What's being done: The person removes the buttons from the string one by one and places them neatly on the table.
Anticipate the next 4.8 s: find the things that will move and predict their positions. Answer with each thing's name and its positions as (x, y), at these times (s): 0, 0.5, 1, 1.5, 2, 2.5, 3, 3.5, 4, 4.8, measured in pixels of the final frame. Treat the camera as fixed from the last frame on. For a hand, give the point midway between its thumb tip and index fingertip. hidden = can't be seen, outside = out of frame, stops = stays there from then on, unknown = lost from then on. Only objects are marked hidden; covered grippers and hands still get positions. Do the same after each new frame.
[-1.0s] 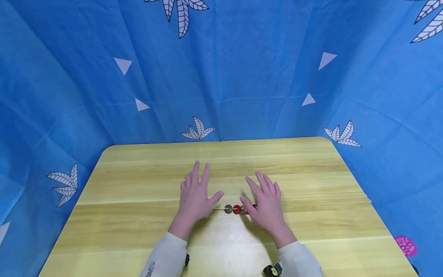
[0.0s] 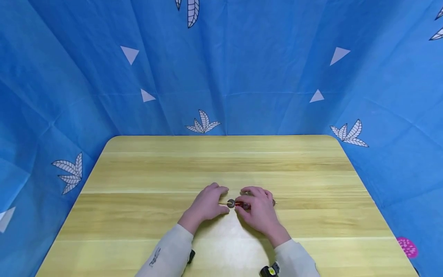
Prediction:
dark gray button: (231, 203) (231, 203) (230, 201) (229, 200) (230, 199) (233, 198) (234, 195) (233, 195) (232, 193) (229, 192)
yellow string with buttons: (247, 205) (245, 203) (243, 202) (242, 202) (240, 201) (238, 196) stops
left hand: (230, 199) (233, 202) (233, 202) (229, 201) (226, 194) (226, 188) (235, 192) (236, 195) (235, 193) (233, 192)
right hand: (237, 204) (236, 202) (236, 201) (236, 201) (236, 200) (238, 197) stops

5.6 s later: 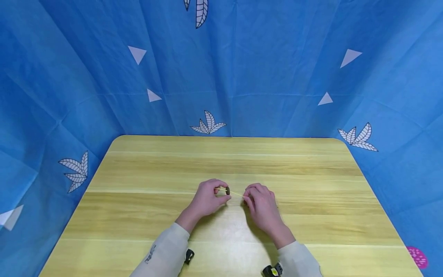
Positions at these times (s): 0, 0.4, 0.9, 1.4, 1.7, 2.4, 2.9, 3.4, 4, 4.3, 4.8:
dark gray button: (228, 191) (223, 189) (216, 189) (209, 188) (204, 189) (198, 193) stops
left hand: (231, 192) (227, 190) (220, 189) (214, 189) (208, 191) (202, 194) (202, 194) (206, 190) (235, 190) (241, 195) (244, 196)

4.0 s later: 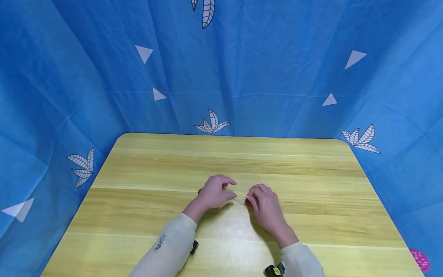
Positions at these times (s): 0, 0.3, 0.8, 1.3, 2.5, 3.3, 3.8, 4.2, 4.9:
yellow string with buttons: (245, 196) (245, 196) (246, 195) (246, 196) (253, 202) (254, 202) stops
left hand: (237, 189) (244, 193) (246, 194) (247, 194) (245, 193) (243, 192) (242, 191) (240, 191) (239, 196)

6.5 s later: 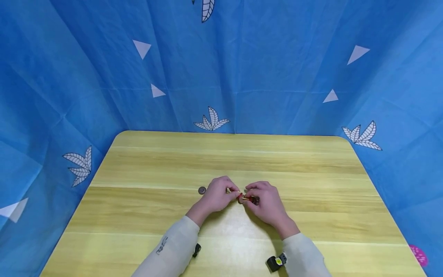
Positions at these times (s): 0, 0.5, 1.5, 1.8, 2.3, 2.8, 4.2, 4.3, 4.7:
left hand: (241, 193) (239, 192) (236, 187) (236, 182) (246, 190) (248, 194) (243, 193) stops
right hand: (245, 199) (247, 198) (252, 194) stops

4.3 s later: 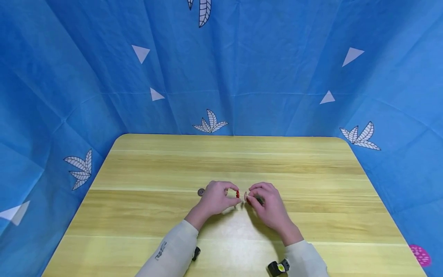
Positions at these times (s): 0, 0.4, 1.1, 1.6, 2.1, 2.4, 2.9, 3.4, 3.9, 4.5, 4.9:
red button: (237, 194) (236, 195) (237, 194) (234, 192) (228, 189) (224, 188) (218, 187) (210, 186) (205, 186) (192, 188) (189, 190)
left hand: (242, 195) (240, 196) (240, 195) (237, 193) (232, 191) (227, 189) (221, 188) (214, 187) (208, 186) (197, 188) (193, 191)

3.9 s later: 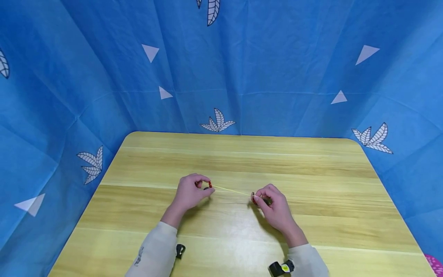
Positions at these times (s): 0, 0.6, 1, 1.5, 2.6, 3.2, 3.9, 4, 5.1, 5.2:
red button: (210, 185) (198, 186) (195, 188) stops
pale pink button: (252, 197) (252, 197) (253, 197) (253, 197) (253, 196) (253, 196) (252, 196) (251, 195) (245, 193) (243, 192)
left hand: (214, 185) (203, 186) (199, 189) (199, 189) (245, 192) (252, 196) (253, 197) (254, 196) (249, 195) (247, 195)

